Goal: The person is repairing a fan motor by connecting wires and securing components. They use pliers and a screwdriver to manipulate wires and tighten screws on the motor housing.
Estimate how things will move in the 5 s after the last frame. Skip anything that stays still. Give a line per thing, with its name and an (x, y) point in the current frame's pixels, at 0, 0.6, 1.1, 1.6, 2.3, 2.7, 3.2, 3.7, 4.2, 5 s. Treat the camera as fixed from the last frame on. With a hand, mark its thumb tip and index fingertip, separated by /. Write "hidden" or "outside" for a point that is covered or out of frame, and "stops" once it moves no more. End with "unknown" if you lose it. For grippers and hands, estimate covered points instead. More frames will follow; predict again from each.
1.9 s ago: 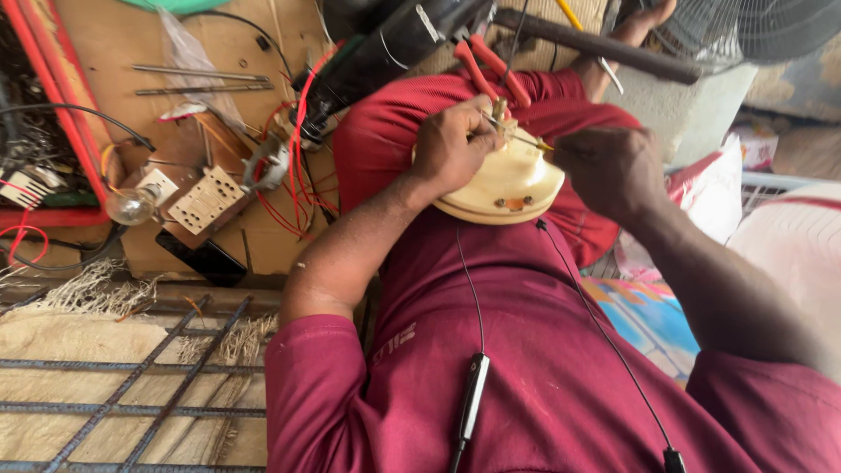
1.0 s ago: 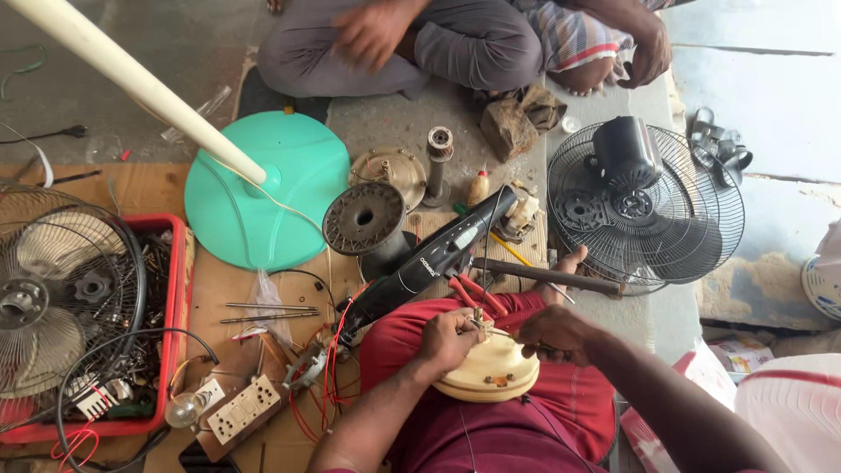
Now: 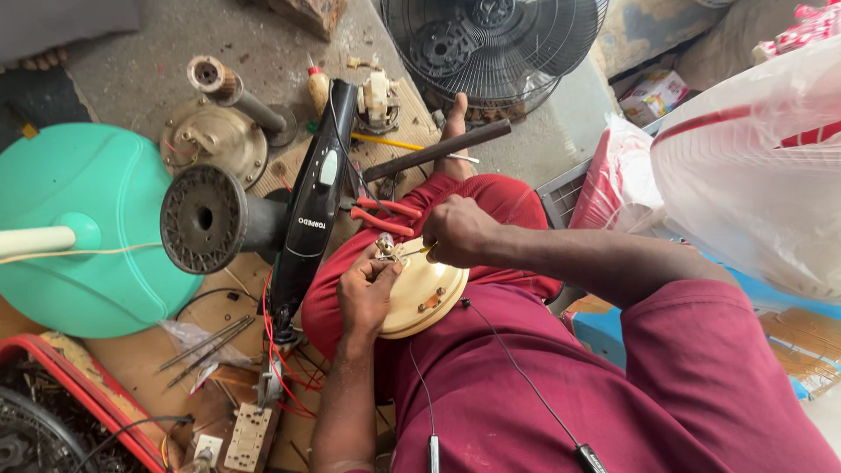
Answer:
cream ceiling fan motor: (418, 286) (420, 292) (359, 313) (341, 334) (331, 333) (174, 359) (175, 320) (176, 336) (170, 351) (119, 399)
yellow-handled screwdriver: (426, 250) (490, 174) (540, 166) (466, 210) (429, 225) (337, 239) (306, 215) (317, 221) (309, 212) (253, 246)
dark gray plastic spool: (213, 219) (213, 219) (213, 219) (213, 219) (213, 219) (213, 251) (212, 290) (193, 327) (202, 324) hidden
left hand: (398, 265)/(396, 266) (395, 280)/(393, 279) (421, 313)/(398, 280) (391, 372)/(384, 354) (321, 345)/(324, 333) (141, 350)/(162, 338) (203, 322)/(202, 316) (199, 359)/(192, 354) (213, 339)/(210, 336) (210, 354)/(201, 346)
right hand: (432, 257)/(430, 246) (508, 191)/(504, 176) (521, 158)/(528, 156) (448, 221)/(460, 232) (419, 256)/(405, 245) (282, 217)/(267, 232) (281, 204)/(251, 215) (291, 212)/(260, 223) (285, 224)/(272, 235) (239, 299)/(254, 285)

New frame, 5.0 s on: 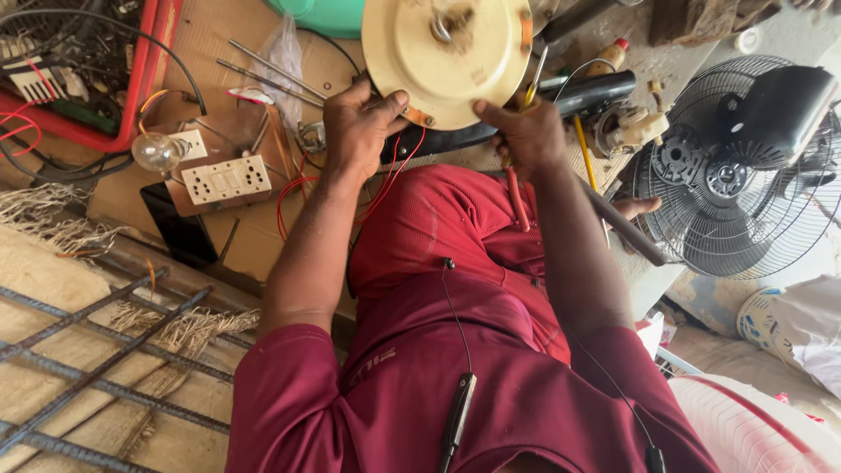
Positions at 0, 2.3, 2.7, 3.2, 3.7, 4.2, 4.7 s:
cream ceiling fan motor: (447, 50) (475, 100) stops
yellow-handled screwdriver: (530, 95) (530, 205) (519, 220) stops
red test wire with orange plug: (296, 197) (344, 229) (327, 267) (265, 280) (227, 341) (463, 295) (282, 319)
left hand: (403, 96)/(402, 82) (335, 137)/(308, 115) (387, 187)/(368, 198) (55, 56)/(84, 81) outside (515, 269)/(485, 257) (6, 129)/(38, 154)
right hand: (479, 105)/(488, 112) (531, 219)/(534, 205) (519, 245)/(513, 233) (532, 269)/(524, 278) (610, 296)/(600, 282) (502, 242)/(502, 235) (538, 273)/(530, 274)

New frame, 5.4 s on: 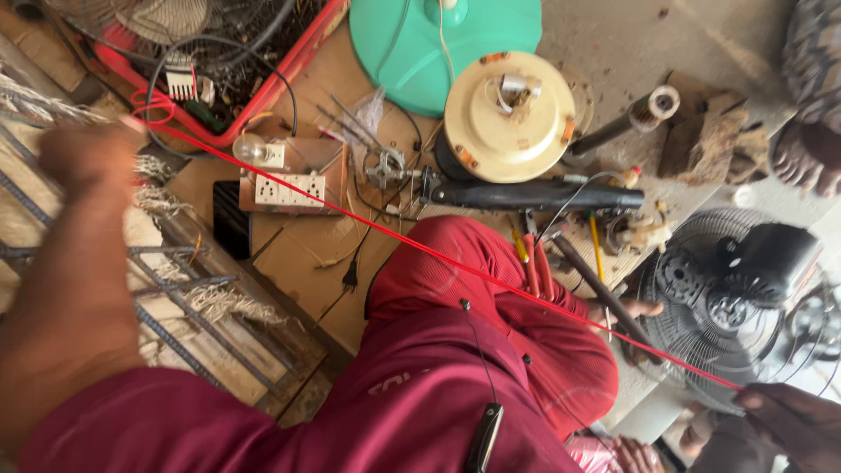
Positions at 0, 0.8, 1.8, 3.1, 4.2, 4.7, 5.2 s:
yellow-handled screwdriver: (519, 246) (519, 246) (519, 246) (519, 246) (519, 246) (519, 246) (526, 201)
red test wire with orange plug: (427, 250) (536, 296) (446, 289) (385, 242) (418, 233) (479, 265) (478, 264)
left hand: (131, 112)/(120, 122) (515, 293)/(509, 297) (518, 308)/(508, 316) (340, 107)/(331, 95) (293, 138)/(285, 134) (500, 175)/(495, 183) (525, 199)/(521, 202)
right hand: (747, 395)/(736, 394) (594, 333)/(578, 315) (648, 232)/(635, 220) (623, 266)/(634, 256) (646, 290)/(658, 284) (647, 289)/(642, 291) (637, 282)/(635, 283)

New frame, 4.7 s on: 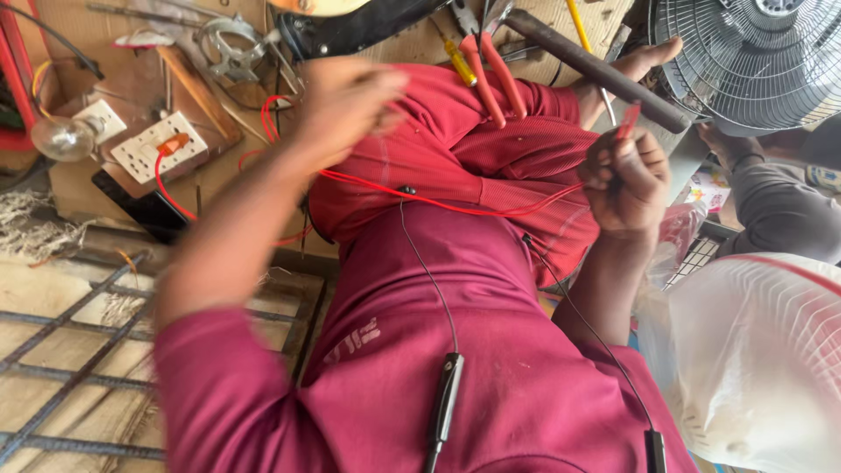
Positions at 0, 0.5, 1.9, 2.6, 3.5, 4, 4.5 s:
cream ceiling fan motor: (322, 4) (322, 4) outside (389, 21) (380, 37) (389, 29) (385, 37)
yellow-handled screwdriver: (457, 60) (445, 92) outside (383, 15) (386, 35) (392, 40) (391, 42)
red test wire with orange plug: (420, 200) (420, 198) (396, 198) (395, 209) (404, 216) (415, 217) (412, 211)
left hand: (392, 82)/(395, 92) (451, 84)/(448, 89) outside (427, 98)/(397, 78) (430, 114)/(402, 89) (434, 120)/(409, 90) (435, 125)/(406, 94)
right hand: (624, 144)/(619, 148) (613, 136)/(611, 139) (588, 125)/(586, 128) (503, 79)/(511, 83) (480, 85)/(491, 85) (484, 77)/(496, 77) (485, 82)/(494, 78)

